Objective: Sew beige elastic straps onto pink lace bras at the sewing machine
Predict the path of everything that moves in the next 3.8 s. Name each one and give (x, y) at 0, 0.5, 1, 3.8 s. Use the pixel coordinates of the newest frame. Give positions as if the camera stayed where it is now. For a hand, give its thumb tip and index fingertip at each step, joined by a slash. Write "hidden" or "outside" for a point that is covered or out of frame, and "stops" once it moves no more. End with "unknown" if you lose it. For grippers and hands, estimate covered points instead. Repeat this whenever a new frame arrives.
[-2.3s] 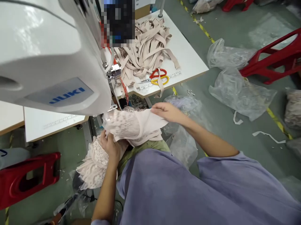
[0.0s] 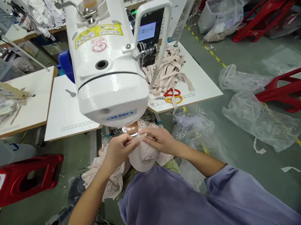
pink lace bra: (143, 153) (137, 139) (134, 140) (161, 154)
left hand: (137, 141)/(131, 147) (122, 128)/(116, 136) (120, 128)/(114, 136) (154, 160)/(151, 166)
right hand: (143, 138)/(140, 135) (134, 124)/(134, 121) (138, 127)/(134, 117) unknown

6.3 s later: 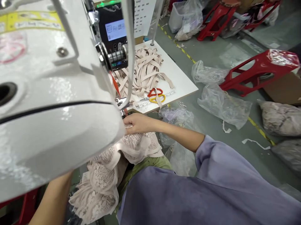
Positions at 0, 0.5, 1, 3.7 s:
pink lace bra: hidden (121, 146) (125, 144) (136, 146)

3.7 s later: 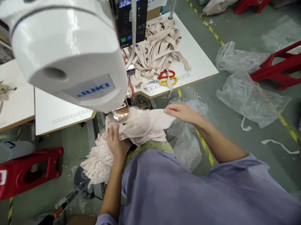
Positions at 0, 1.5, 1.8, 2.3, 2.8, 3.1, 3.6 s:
pink lace bra: (139, 124) (155, 127) stops
pink lace bra: (101, 153) (146, 157) (141, 145) (128, 129) (129, 129) (126, 126) (133, 123)
left hand: (121, 137)/(120, 127) (137, 147)/(132, 156) (143, 137)/(136, 147) (114, 116)/(113, 123) (112, 117)/(111, 124) (109, 117)/(109, 120) (108, 119)/(106, 118)
right hand: (163, 111)/(165, 116) (162, 158)/(168, 156) (143, 139)/(139, 128) (123, 112)/(123, 106) (129, 116)/(126, 106) (141, 130)/(135, 127) (157, 121)/(154, 124)

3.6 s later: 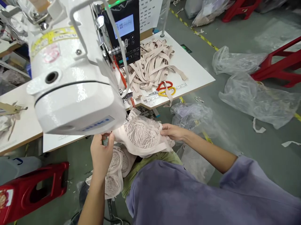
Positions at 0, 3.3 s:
right hand: (160, 133)/(158, 136) (164, 174)/(170, 176)

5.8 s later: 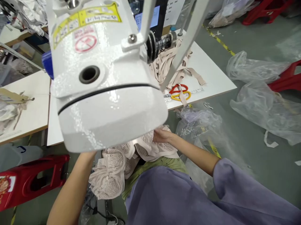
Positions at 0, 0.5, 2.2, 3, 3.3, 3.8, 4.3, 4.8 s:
pink lace bra: (134, 144) (142, 134) (140, 143) (141, 139) (157, 143) (151, 147) (170, 154) (170, 154)
pink lace bra: (111, 170) (111, 170) (111, 170) (111, 170) (111, 170) (107, 180) outside (161, 188)
right hand: (150, 130)/(140, 129) (162, 122)/(158, 119) (139, 130)/(150, 131) (154, 133)/(156, 137) (184, 132)/(189, 138) (143, 169)/(138, 159) (160, 200)/(171, 195) (164, 171)/(153, 147)

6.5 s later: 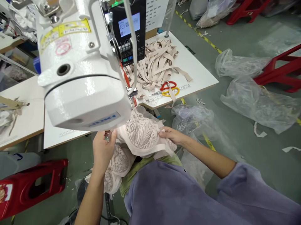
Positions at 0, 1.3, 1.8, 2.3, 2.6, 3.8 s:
pink lace bra: (137, 134) (127, 137) (127, 136) (129, 134) (134, 131) (132, 136)
left hand: (114, 131)/(112, 131) (118, 127)/(114, 130) (116, 128)/(110, 129) (114, 127)/(111, 130) (109, 130)/(109, 131) (116, 129)/(114, 138)

